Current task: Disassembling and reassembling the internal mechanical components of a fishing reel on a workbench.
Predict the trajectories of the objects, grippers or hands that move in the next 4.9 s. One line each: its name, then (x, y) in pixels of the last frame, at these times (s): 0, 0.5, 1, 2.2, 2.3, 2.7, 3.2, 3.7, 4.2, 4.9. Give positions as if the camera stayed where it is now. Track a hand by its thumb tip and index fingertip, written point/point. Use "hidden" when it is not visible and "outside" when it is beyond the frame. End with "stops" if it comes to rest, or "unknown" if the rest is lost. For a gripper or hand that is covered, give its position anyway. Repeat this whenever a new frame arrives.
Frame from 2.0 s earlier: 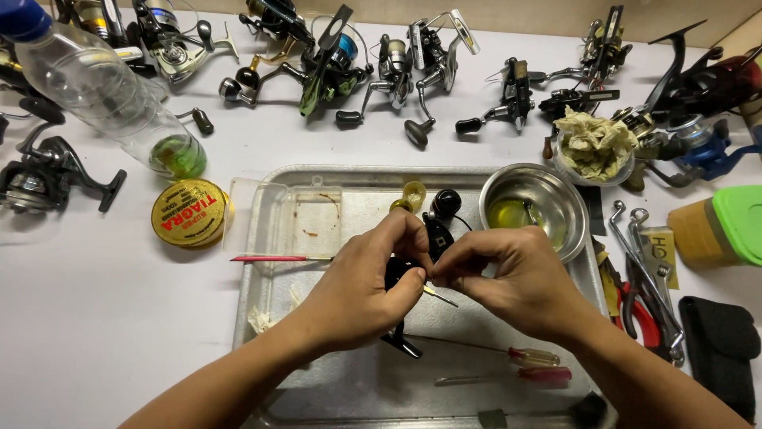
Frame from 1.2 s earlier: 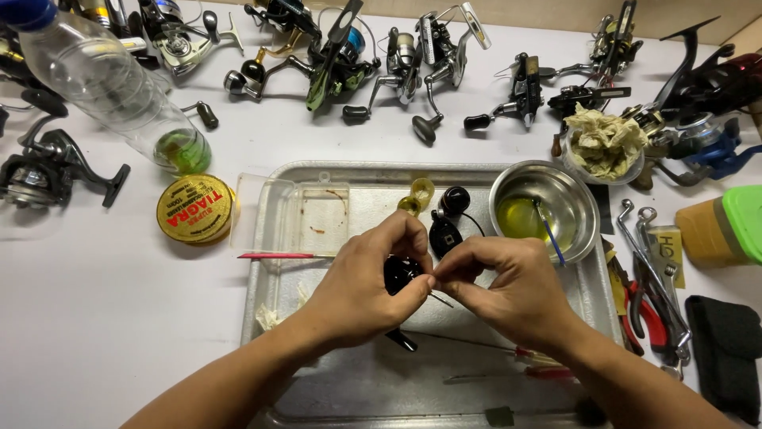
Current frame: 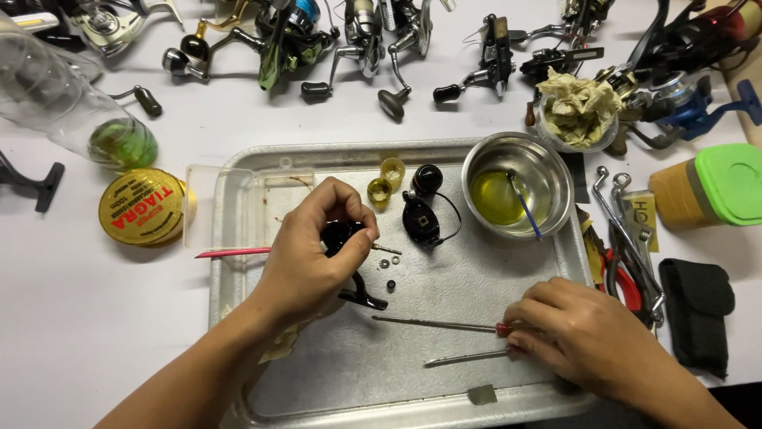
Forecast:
long screwdriver with red and clear handle: (467, 328) (508, 315) (543, 223) (501, 264) (501, 264) (505, 270) (501, 284) (504, 281) (499, 266) (491, 268)
right hand: (509, 338)/(510, 325) (562, 314)/(548, 307) (618, 232)/(602, 219) (538, 266)/(538, 262) (538, 265)/(536, 261) (547, 269)/(540, 268) (538, 298)/(534, 284) (533, 295)/(548, 280) (537, 272)/(532, 270) (512, 291)/(531, 256)

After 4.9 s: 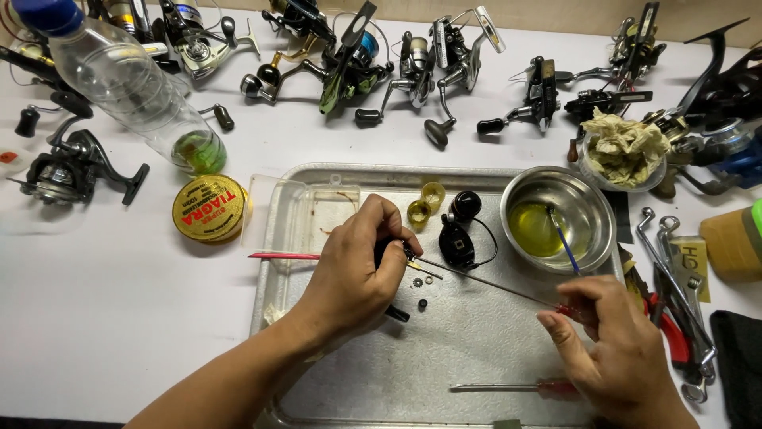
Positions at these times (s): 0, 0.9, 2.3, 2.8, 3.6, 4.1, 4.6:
black fishing reel body: (387, 255) (392, 256) (399, 262) (401, 267) (399, 259) (371, 237) (369, 238)
long screwdriver with red and clear handle: (524, 297) (521, 293) (523, 293) (515, 296) (517, 297) (493, 316) (487, 329)
left hand: (396, 245)/(398, 243) (389, 257)/(391, 249) (390, 266)/(397, 258) (392, 267)/(399, 261) (397, 254)/(393, 245) (359, 201)/(348, 212) (362, 204)/(345, 206)
right hand: (545, 323)/(566, 290) (552, 310)/(542, 304) (529, 296)/(511, 285) (534, 312)/(511, 285) (523, 312)/(504, 292) (508, 326)/(504, 315) (489, 326)/(487, 314)

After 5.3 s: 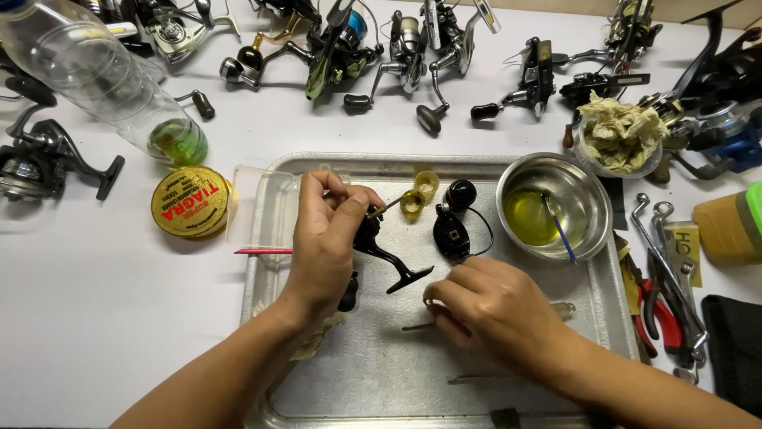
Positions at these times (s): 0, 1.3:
black fishing reel body: (364, 234) (409, 271)
small black bushing: (429, 303) (465, 278)
left hand: (359, 195)/(346, 196) (430, 256)/(418, 242)
right hand: (437, 304)/(438, 302) (467, 282)/(466, 272)

